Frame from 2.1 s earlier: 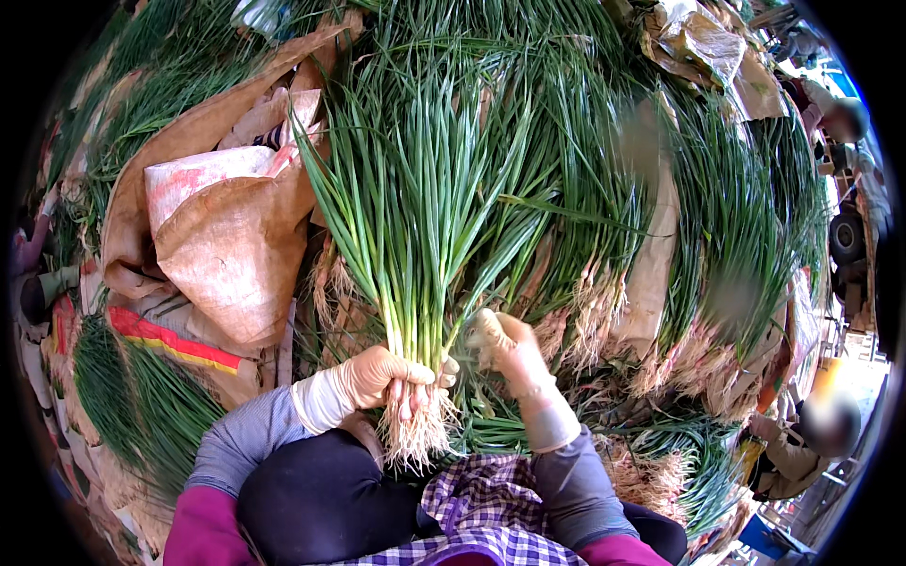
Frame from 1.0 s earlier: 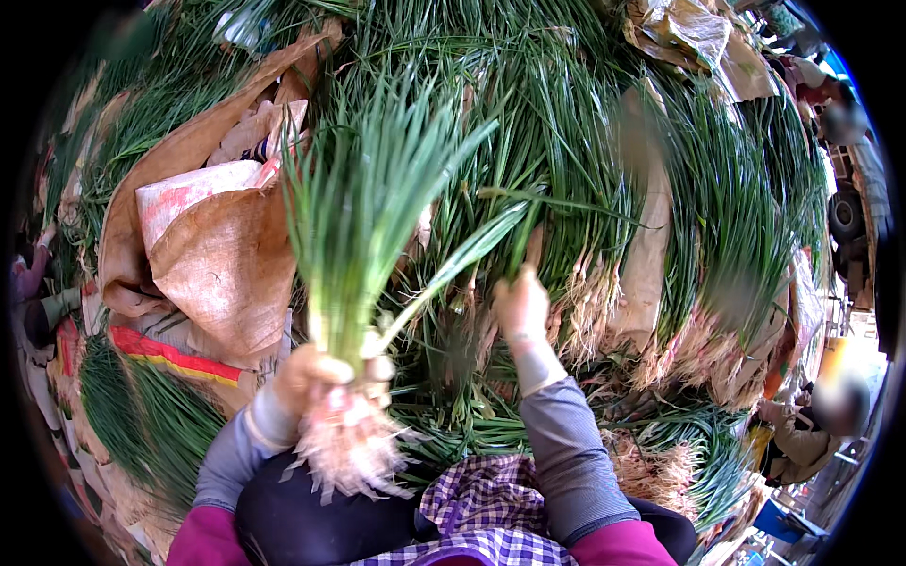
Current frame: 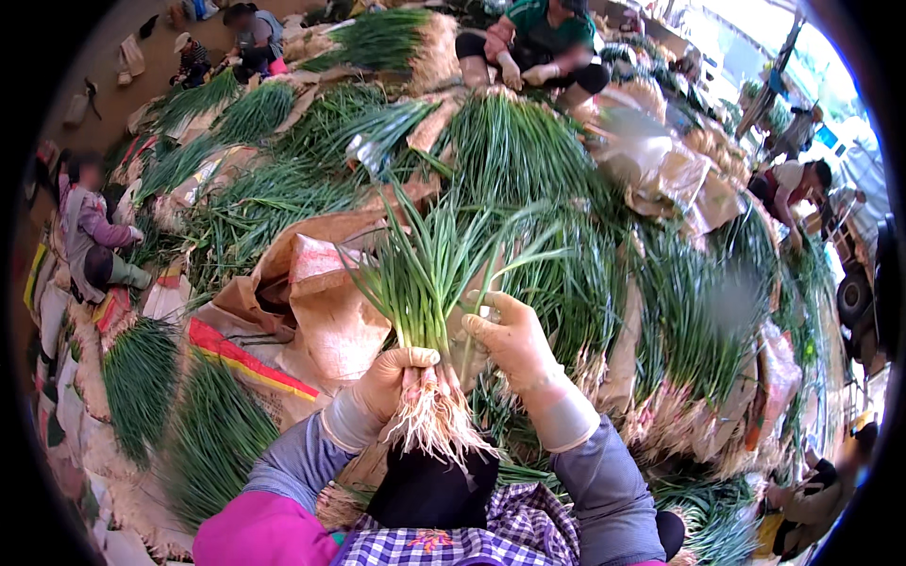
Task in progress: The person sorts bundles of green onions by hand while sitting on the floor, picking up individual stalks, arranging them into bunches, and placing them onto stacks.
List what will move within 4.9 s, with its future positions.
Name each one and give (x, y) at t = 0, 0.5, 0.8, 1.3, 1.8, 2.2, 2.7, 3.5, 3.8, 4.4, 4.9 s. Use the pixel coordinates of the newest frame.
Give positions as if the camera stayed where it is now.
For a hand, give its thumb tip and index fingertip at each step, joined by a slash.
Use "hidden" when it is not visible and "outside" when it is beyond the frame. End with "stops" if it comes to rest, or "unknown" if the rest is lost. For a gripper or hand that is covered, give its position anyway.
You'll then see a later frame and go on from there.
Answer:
large bunch of green onions: (425, 318) (400, 372) (394, 393) (242, 415) (256, 496) (269, 483) (253, 470) (253, 470) hidden hidden hidden
left hand: (431, 354)/(439, 365) (383, 453)/(414, 446) (413, 469)/(434, 468) (222, 502)/(247, 497) (290, 510)/(297, 506) (303, 503)/(313, 500) (273, 479)/(276, 474) (282, 501)/(270, 477) (322, 446)/(315, 423) (455, 469)/(467, 457) (455, 503)/(477, 502)
right hand: (468, 315)/(469, 303) (437, 365)/(459, 368) (494, 440)/(497, 393) (405, 557)/(409, 485) (547, 442)/(549, 406) (557, 439)/(564, 400) (574, 451)/(579, 416) (582, 442)/(585, 425) (521, 422)/(519, 412) (543, 390)/(539, 384) (579, 316)/(579, 321)

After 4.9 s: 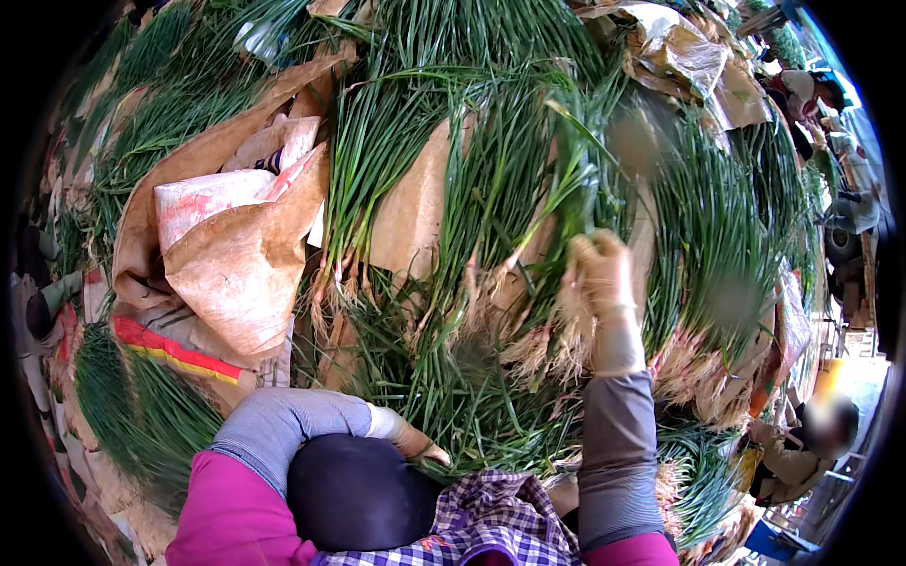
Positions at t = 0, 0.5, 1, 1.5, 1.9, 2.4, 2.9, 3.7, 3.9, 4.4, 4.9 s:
single green onion stalk: (586, 205) (517, 297) (491, 294) (478, 314) (469, 310) (132, 232) (444, 224) (413, 242) (416, 246) (410, 254) (398, 247)
handful of loose green onions: hidden hidden hidden hidden (592, 259) (581, 215) (545, 252) (567, 218) (531, 227) (512, 239) (512, 239)
handful of loose green onions: hidden hidden hidden hidden hidden hidden hidden hidden (579, 251) (579, 251) (608, 244)
left hand: (423, 469)/(449, 463) (485, 366)/(489, 368) (472, 379)/(467, 381) (453, 358)/(471, 374) (437, 344)/(450, 365) (136, 358)/(147, 396) (433, 301)/(446, 295) (421, 314)/(439, 305) (417, 317)/(435, 306) (415, 314)/(430, 308) (406, 305)/(422, 299)
right hand: (573, 240)/(572, 245) (514, 343)/(502, 343) (467, 335)/(490, 341) (483, 354)/(475, 359) (489, 370)/(500, 369) (559, 253)/(590, 226) (573, 318)/(568, 307) (559, 262)/(564, 247) (504, 271)/(507, 259) (542, 257)/(534, 255) (583, 268)/(593, 254)

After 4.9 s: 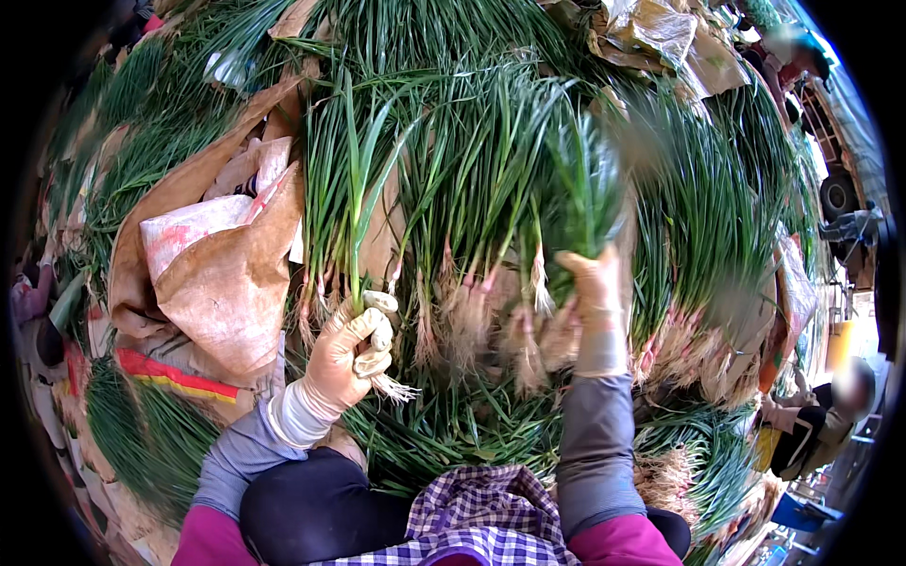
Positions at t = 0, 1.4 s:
single green onion stalk: (355, 255) (406, 281)
handful of loose green onions: (583, 226) (547, 234)
left hand: (369, 311)/(384, 303) (440, 345)/(453, 350)
right hand: (561, 255)/(571, 240) (540, 264)/(543, 265)

